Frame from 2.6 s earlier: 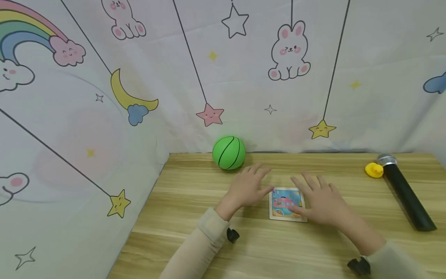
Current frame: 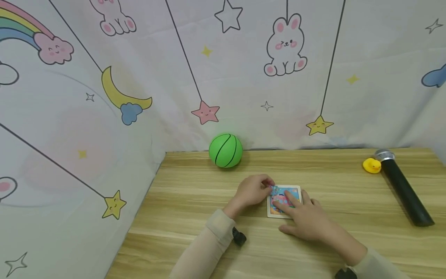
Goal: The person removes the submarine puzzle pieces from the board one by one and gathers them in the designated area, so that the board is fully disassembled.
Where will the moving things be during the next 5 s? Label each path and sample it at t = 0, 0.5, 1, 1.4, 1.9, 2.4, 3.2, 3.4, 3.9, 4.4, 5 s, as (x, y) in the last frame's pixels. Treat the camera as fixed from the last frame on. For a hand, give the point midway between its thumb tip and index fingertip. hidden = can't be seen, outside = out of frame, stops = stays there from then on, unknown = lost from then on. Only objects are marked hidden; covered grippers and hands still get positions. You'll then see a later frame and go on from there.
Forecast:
light blue corner puzzle piece with pink spot: (275, 190) (251, 188) (234, 190) (233, 189) hidden hidden (232, 189) stops
blue edge puzzle piece with periscope tip: (284, 191) (284, 191) (284, 191) (284, 191) (284, 191) (284, 191) (283, 191) (284, 191) (284, 191) (282, 190) (265, 185)
left hand: (268, 186) (246, 182) (229, 184) (228, 184) (236, 181) (258, 183) (275, 192) (275, 192) (275, 192) (274, 190) (255, 184)

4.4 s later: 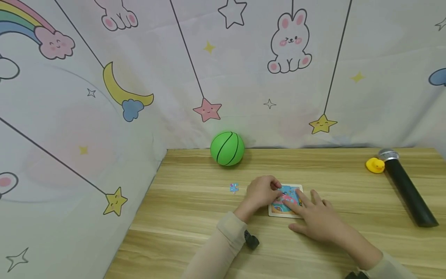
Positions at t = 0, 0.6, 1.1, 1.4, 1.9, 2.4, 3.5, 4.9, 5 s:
blue edge puzzle piece with periscope tip: (284, 189) (266, 184) (246, 183) (246, 185) (248, 186) hidden (247, 187) hidden hidden
blue corner puzzle piece: (294, 191) (294, 191) (294, 191) (294, 191) (294, 191) (294, 191) (295, 192) (276, 185) (270, 184)
left hand: (276, 189) (257, 182) (238, 182) (238, 183) (239, 182) (256, 183) (287, 194) (268, 186) (263, 185)
right hand: (281, 210) (281, 211) (281, 211) (281, 211) (281, 211) (284, 218) (285, 222) stops

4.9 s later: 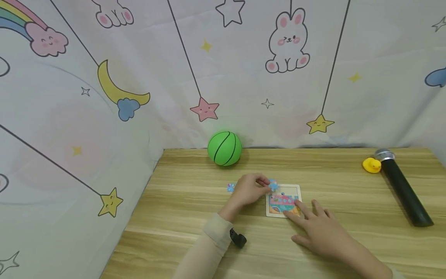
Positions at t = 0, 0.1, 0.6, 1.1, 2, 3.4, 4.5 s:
blue corner puzzle piece: (274, 185) (268, 185) (258, 187) (259, 188) hidden hidden (259, 188)
pink and blue submarine tail puzzle piece: (275, 199) (275, 199) (275, 199) (275, 199) (275, 199) (275, 198) (234, 201)
left hand: (266, 186) (261, 185) (251, 187) (252, 189) (263, 195) (266, 194) (227, 194)

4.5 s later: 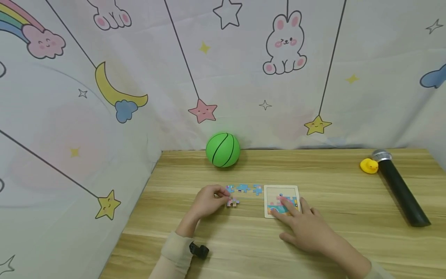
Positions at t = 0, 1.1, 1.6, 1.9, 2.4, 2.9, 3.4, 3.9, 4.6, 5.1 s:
pink cross-shaped puzzle piece: (282, 200) (282, 200) (282, 200) (282, 200) (283, 201) (283, 200) (283, 200) (268, 197) (244, 200) (243, 200)
left hand: (226, 196) (242, 191) (267, 194) (274, 198) (274, 199) (275, 198) (274, 196) (261, 192) (239, 194) (237, 194)

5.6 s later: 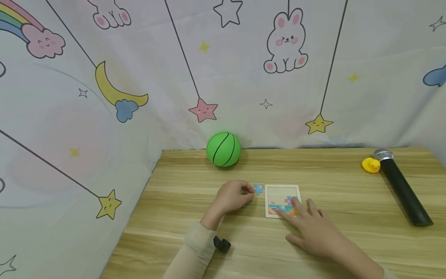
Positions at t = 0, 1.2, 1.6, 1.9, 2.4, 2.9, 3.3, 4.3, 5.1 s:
blue and pink submarine nose puzzle piece: (291, 200) (293, 200) (293, 200) (293, 201) (293, 201) (292, 197) (293, 199) (255, 200) hidden
left hand: (249, 193) (286, 200) (286, 200) (286, 198) (286, 197) (284, 194) (284, 196) (248, 196) (257, 198)

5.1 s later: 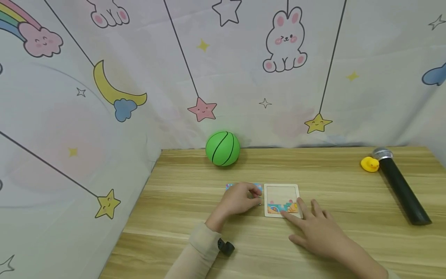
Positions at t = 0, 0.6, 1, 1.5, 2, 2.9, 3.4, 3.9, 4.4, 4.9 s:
orange and blue corner puzzle piece: (272, 208) (272, 208) (274, 208) (275, 209) (275, 208) (233, 214) (227, 216) (228, 219) (228, 219) hidden
left hand: (256, 197) (266, 203) (267, 206) (266, 207) (267, 204) (228, 208) (220, 210) (228, 204) (253, 203) (272, 205)

